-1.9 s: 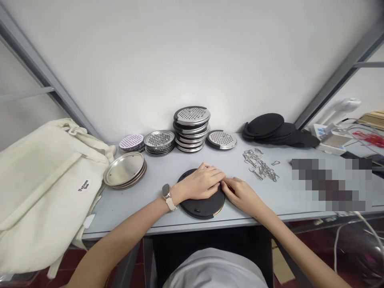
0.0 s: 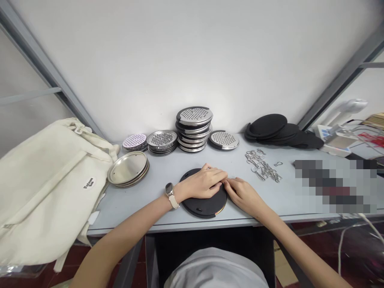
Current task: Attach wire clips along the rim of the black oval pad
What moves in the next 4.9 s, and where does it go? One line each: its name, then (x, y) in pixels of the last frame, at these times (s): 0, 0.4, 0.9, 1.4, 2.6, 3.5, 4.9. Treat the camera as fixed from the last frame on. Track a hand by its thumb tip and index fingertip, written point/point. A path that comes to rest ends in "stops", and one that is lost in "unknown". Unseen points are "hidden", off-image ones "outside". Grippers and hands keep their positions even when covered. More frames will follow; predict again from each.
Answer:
left hand: (220, 183)/(223, 185) (220, 182)/(224, 182) (221, 182)/(220, 181) (221, 183)/(216, 179) (217, 182)/(212, 185) (220, 182)/(216, 182) (216, 181)/(217, 179)
right hand: (224, 182)/(225, 192) (224, 181)/(226, 192) (224, 181)/(225, 186) (224, 181)/(229, 188) (224, 179)/(224, 188) stops

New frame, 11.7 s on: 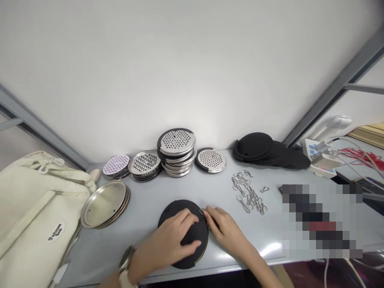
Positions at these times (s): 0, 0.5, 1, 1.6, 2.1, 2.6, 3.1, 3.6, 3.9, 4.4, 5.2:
black oval pad with metal rim: (183, 232) (183, 221) (183, 217) (182, 221) (182, 221) (180, 221) (174, 211) stops
small metal wire clip: (202, 212) (196, 196) (197, 197) (197, 198) (197, 197) (196, 198) (188, 190) stops
left hand: (196, 246)/(199, 229) (194, 205)/(195, 202) (194, 205)/(198, 198) (194, 205)/(197, 200) (195, 205)/(197, 201) (194, 203)/(195, 203) (186, 195)/(187, 192) (187, 195)/(189, 192) (187, 196)/(189, 193) (187, 196)/(188, 193) (186, 196)/(192, 188)
right hand: (206, 214)/(207, 224) (199, 197)/(201, 206) (199, 196)/(199, 204) (201, 201)/(206, 206) (202, 201)/(204, 207) (199, 199)/(201, 206) (191, 194)/(194, 198) stops

